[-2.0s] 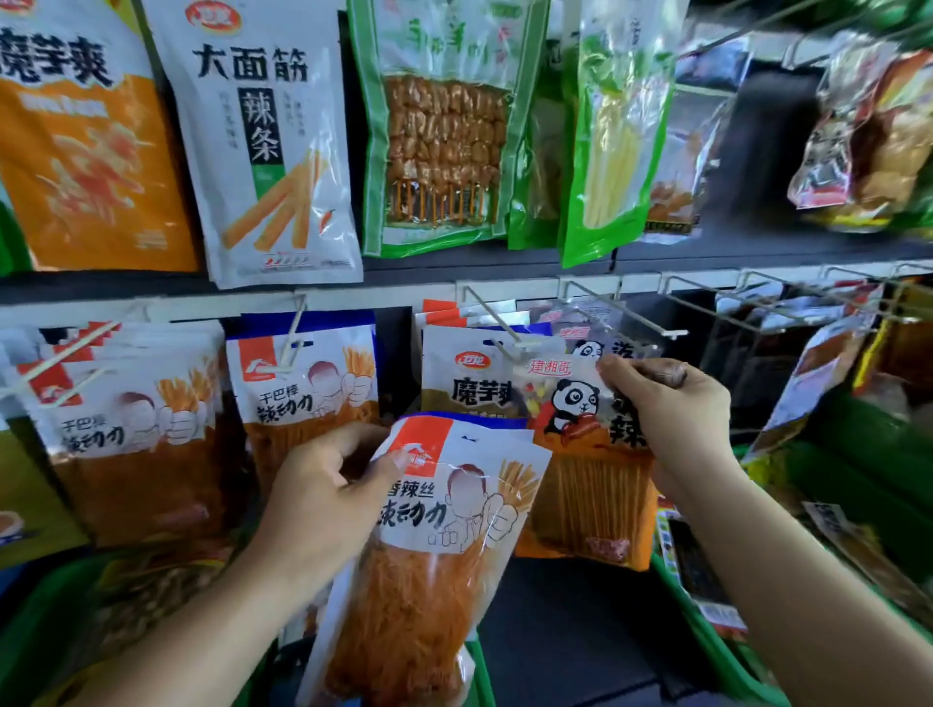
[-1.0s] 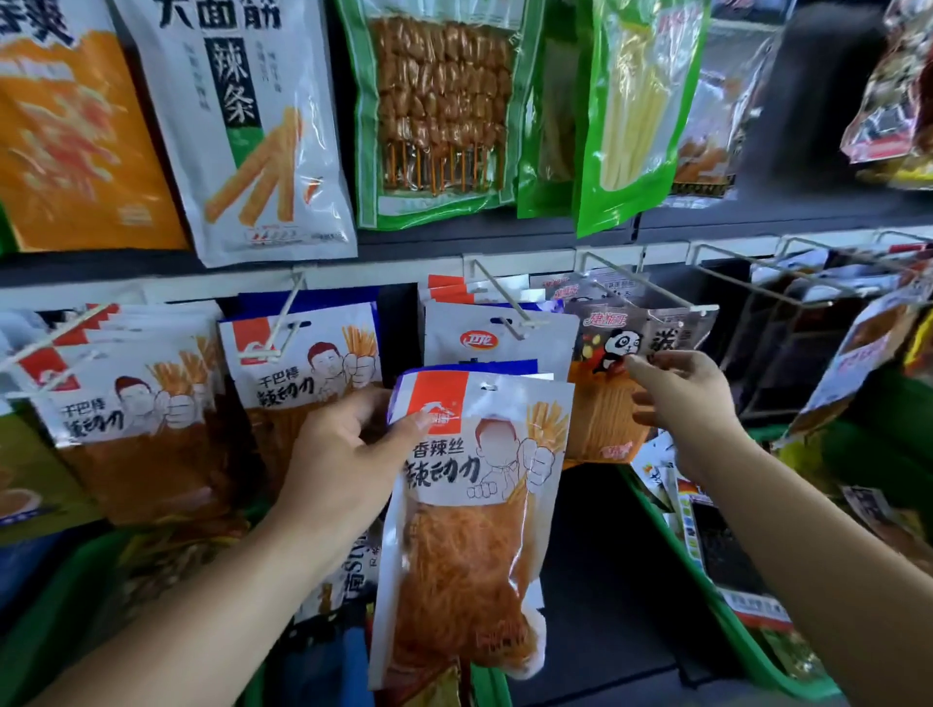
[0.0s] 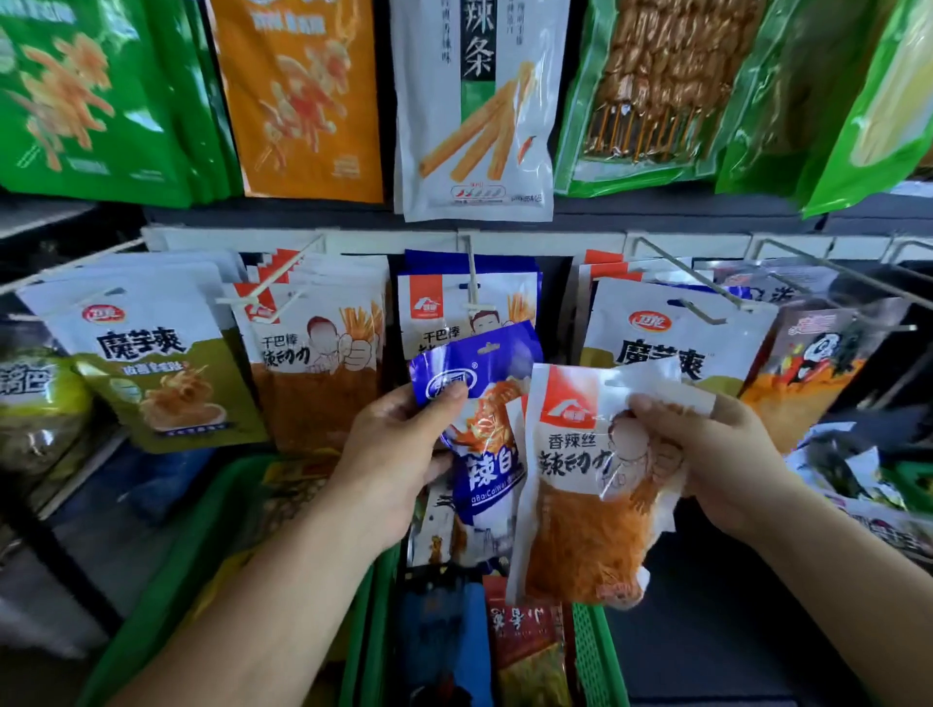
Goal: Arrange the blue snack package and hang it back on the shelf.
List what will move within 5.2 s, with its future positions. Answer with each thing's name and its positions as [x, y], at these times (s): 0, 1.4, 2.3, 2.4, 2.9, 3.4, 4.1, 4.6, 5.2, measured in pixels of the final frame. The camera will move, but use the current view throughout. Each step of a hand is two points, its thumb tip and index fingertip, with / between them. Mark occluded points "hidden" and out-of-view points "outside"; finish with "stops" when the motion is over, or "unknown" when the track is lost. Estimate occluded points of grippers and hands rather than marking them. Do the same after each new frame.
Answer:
blue snack packet: [478, 423] [434, 398] [381, 453] [377, 436] [483, 394] [490, 364] [466, 341] stops
white and red spicy shreds packet: [598, 488] [534, 465] [574, 497] [585, 504] [584, 556] [545, 507] [532, 503] [529, 476] [389, 517]
second white and red spicy shreds packet: [518, 437] [456, 398] [481, 431] [490, 414] [466, 501] [438, 460] [438, 446] [600, 528] hidden
white and red snack sticks packet: [466, 313] [466, 313] hidden hidden hidden hidden hidden [370, 456] [286, 467]
left hand: [462, 388]/[463, 384] [414, 329]/[420, 327] [317, 375]/[331, 361] [316, 355]/[324, 344] [473, 330]/[439, 316] [468, 309]/[450, 294] [423, 336]/[418, 366] [328, 369]/[347, 377] [263, 409]/[264, 398]
right hand: [636, 405]/[632, 396] [572, 370]/[574, 358] [598, 388]/[608, 364] [592, 405]/[587, 385] [590, 436]/[584, 435] [551, 398]/[547, 389] [553, 397]/[548, 390] [555, 387]/[548, 387] [413, 426]/[404, 423]

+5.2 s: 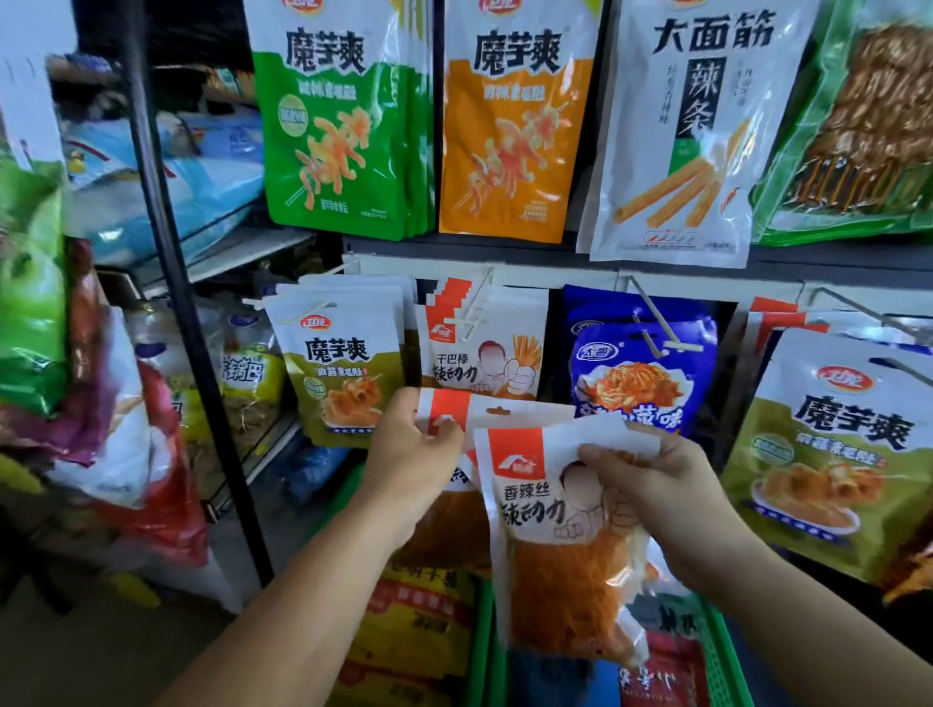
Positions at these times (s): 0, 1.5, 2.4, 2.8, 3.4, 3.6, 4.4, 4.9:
white and red spicy shreds packet: [566, 536] [551, 486] [765, 527] [803, 528] [781, 524] [731, 543] [679, 518] [683, 517]
second white and red spicy shreds packet: hidden hidden [814, 387] [829, 395] hidden hidden [763, 411] [754, 397]
white and red snack sticks packet: [459, 474] [475, 387] stops
white and olive konjac packet: [834, 452] [834, 452] [834, 452] [881, 444] outside outside [916, 512] outside
left hand: [452, 417]/[456, 408] [495, 376]/[482, 411] [715, 425]/[737, 420] [751, 433]/[783, 427] [733, 428]/[765, 425] [699, 425]/[719, 438] [665, 430]/[677, 436] [661, 422]/[686, 427]
right hand: [592, 452]/[583, 448] [590, 408]/[580, 393] outside outside outside outside outside outside

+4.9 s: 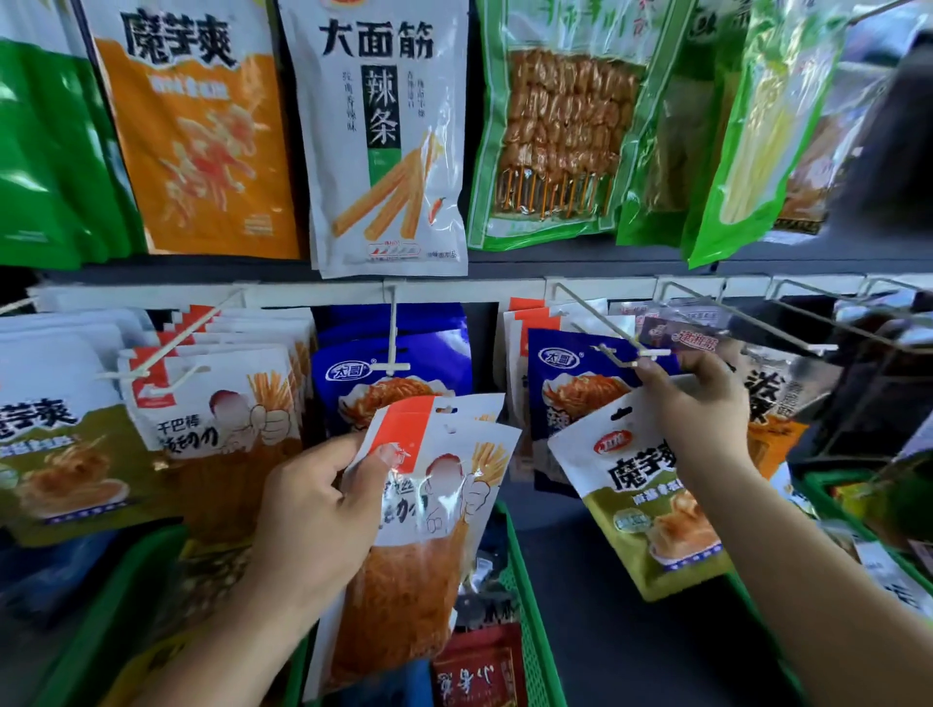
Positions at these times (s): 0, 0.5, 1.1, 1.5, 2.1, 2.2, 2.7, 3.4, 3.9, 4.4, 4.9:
white and red spicy shreds packet: [408, 547] [379, 590] [255, 642] [217, 638] [231, 618] [240, 610] [243, 595] [306, 632] [531, 548] [681, 505] [676, 506]
second white and red spicy shreds packet: [469, 405] [446, 418] hidden hidden hidden hidden hidden [333, 451] [509, 407] [591, 456] [593, 441]
white and olive konjac packet: [653, 493] [661, 565] [482, 537] [460, 506] [468, 513] [475, 516] [459, 485] [466, 624] [603, 611] [712, 604] [694, 605]
second blue snack packet: [580, 396] [596, 505] [346, 508] [319, 474] [348, 455] [355, 453] [373, 422] [394, 420] stops
left hand: [389, 447]/[407, 450] [359, 468]/[380, 470] [262, 518]/[261, 552] [207, 522]/[205, 567] [209, 508]/[228, 522] [212, 504]/[229, 525] [223, 492]/[244, 479] [264, 510]/[288, 510] [482, 454]/[493, 446] [587, 400]/[593, 385] [596, 382]/[609, 379]
right hand: [643, 355]/[657, 370] [673, 409]/[676, 417] [452, 396]/[461, 401] [424, 377]/[437, 379] [426, 375]/[439, 383] [432, 372]/[446, 383] [426, 357]/[436, 367] [386, 486]/[404, 455] [567, 435]/[563, 443] [735, 424]/[729, 440] [731, 424]/[723, 433]

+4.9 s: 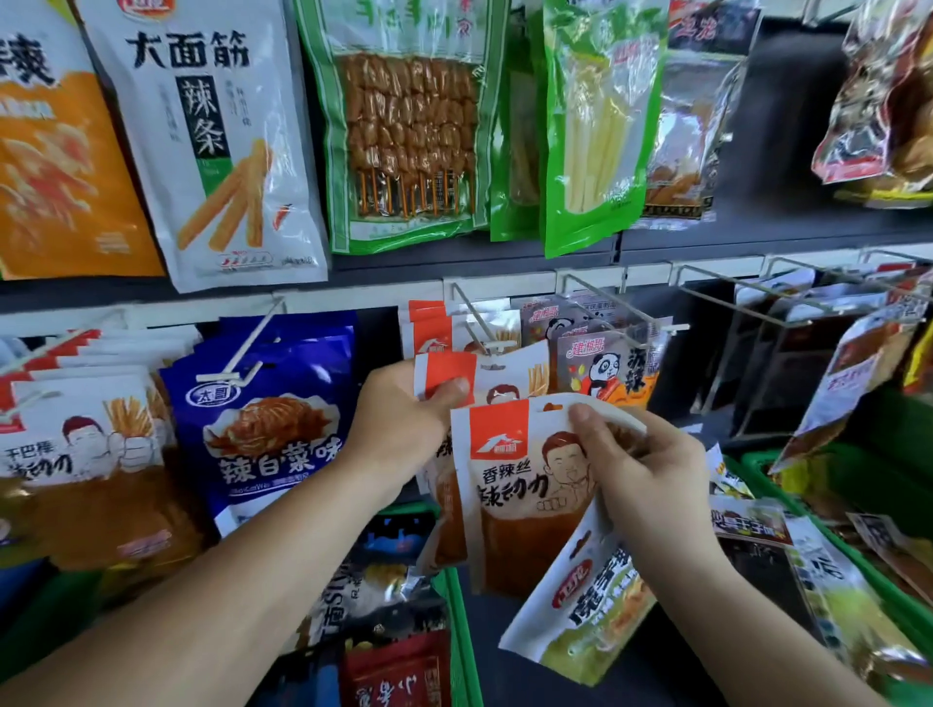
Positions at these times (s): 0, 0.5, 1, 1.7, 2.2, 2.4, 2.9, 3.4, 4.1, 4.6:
white and red spicy shreds packet: [528, 496] [511, 488] [512, 488] [479, 446] [485, 416] [490, 397] [486, 385] [477, 388] [476, 412] [476, 412]
second white and red spicy shreds packet: [459, 437] [465, 397] [468, 390] hidden hidden hidden hidden hidden hidden [423, 350]
white and olive konjac packet: [586, 595] [564, 584] [573, 597] [544, 536] [530, 513] [514, 507] [501, 497] [495, 500] [494, 495] [335, 576]
left hand: [462, 377]/[473, 374] [458, 364]/[462, 358] [452, 355]/[457, 361] [451, 365]/[458, 359] [464, 364]/[473, 371] [455, 359]/[468, 362] [455, 358]/[468, 357] [443, 353]/[456, 376] [422, 397]/[408, 407] [292, 497]/[307, 485]
right hand: [578, 409]/[571, 418] [562, 402]/[550, 407] [561, 406]/[550, 409] [545, 374]/[567, 372] [536, 415]/[545, 424] [538, 403]/[543, 413] [506, 402]/[515, 409] [490, 400]/[497, 406] [515, 402]/[525, 410] [410, 467]/[445, 428]

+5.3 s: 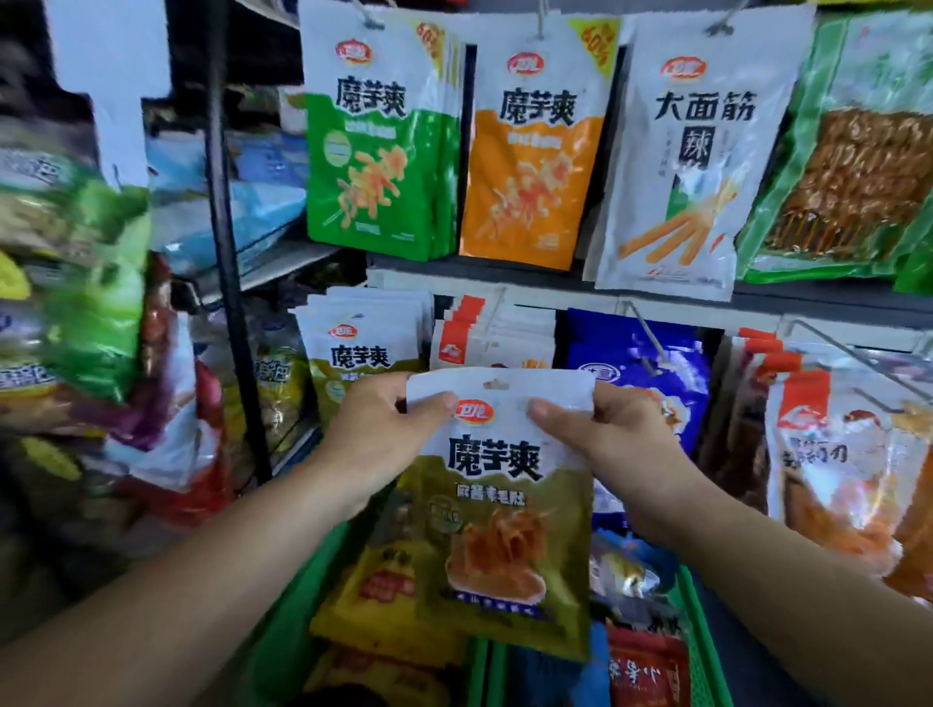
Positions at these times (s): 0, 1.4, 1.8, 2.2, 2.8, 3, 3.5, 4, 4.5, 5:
orange panda snack packet: [915, 532] [915, 532] [915, 532] [915, 532] [915, 532] [915, 532] [915, 532] outside [929, 506] outside
white and red spicy shreds packet: [838, 466] [838, 466] [838, 466] [838, 466] [838, 466] [838, 466] [843, 469] [849, 472] [852, 469] [876, 477]
white and olive konjac packet: [500, 503] [365, 411] [363, 384] stops
left hand: [454, 390]/[459, 385] [323, 339]/[310, 335] [368, 380]/[360, 354] [404, 409]/[394, 382] [602, 457]/[605, 431] [637, 476]/[629, 434] [833, 506]/[839, 467] [849, 524]/[845, 471] [843, 503]/[828, 445] [792, 512]/[785, 457]
right hand: [542, 408]/[532, 401] [345, 319]/[356, 323] [382, 353]/[400, 327] [451, 417]/[463, 379] [620, 464]/[615, 440] [717, 438]/[727, 477] outside/[924, 484] outside outside outside

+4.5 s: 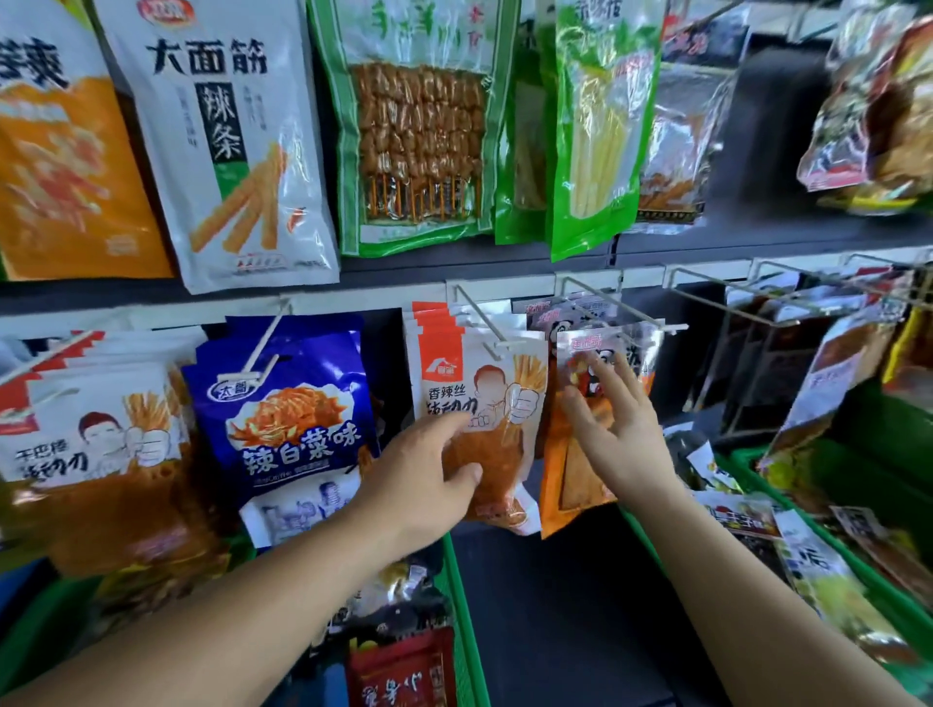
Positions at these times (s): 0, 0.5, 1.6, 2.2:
orange panda snack packet: [590, 423] [616, 394] stops
white and red spicy shreds packet: [481, 423] [486, 427] [422, 441] [422, 441]
white and red snack sticks packet: [105, 466] [105, 466] [70, 481] [68, 475]
left hand: [478, 460]/[469, 403] [442, 483]/[439, 427] [115, 581]/[120, 547] [176, 565]/[170, 514]
right hand: [563, 390]/[584, 351] [525, 404]/[530, 418] [166, 538]/[178, 525] [223, 518]/[237, 504]

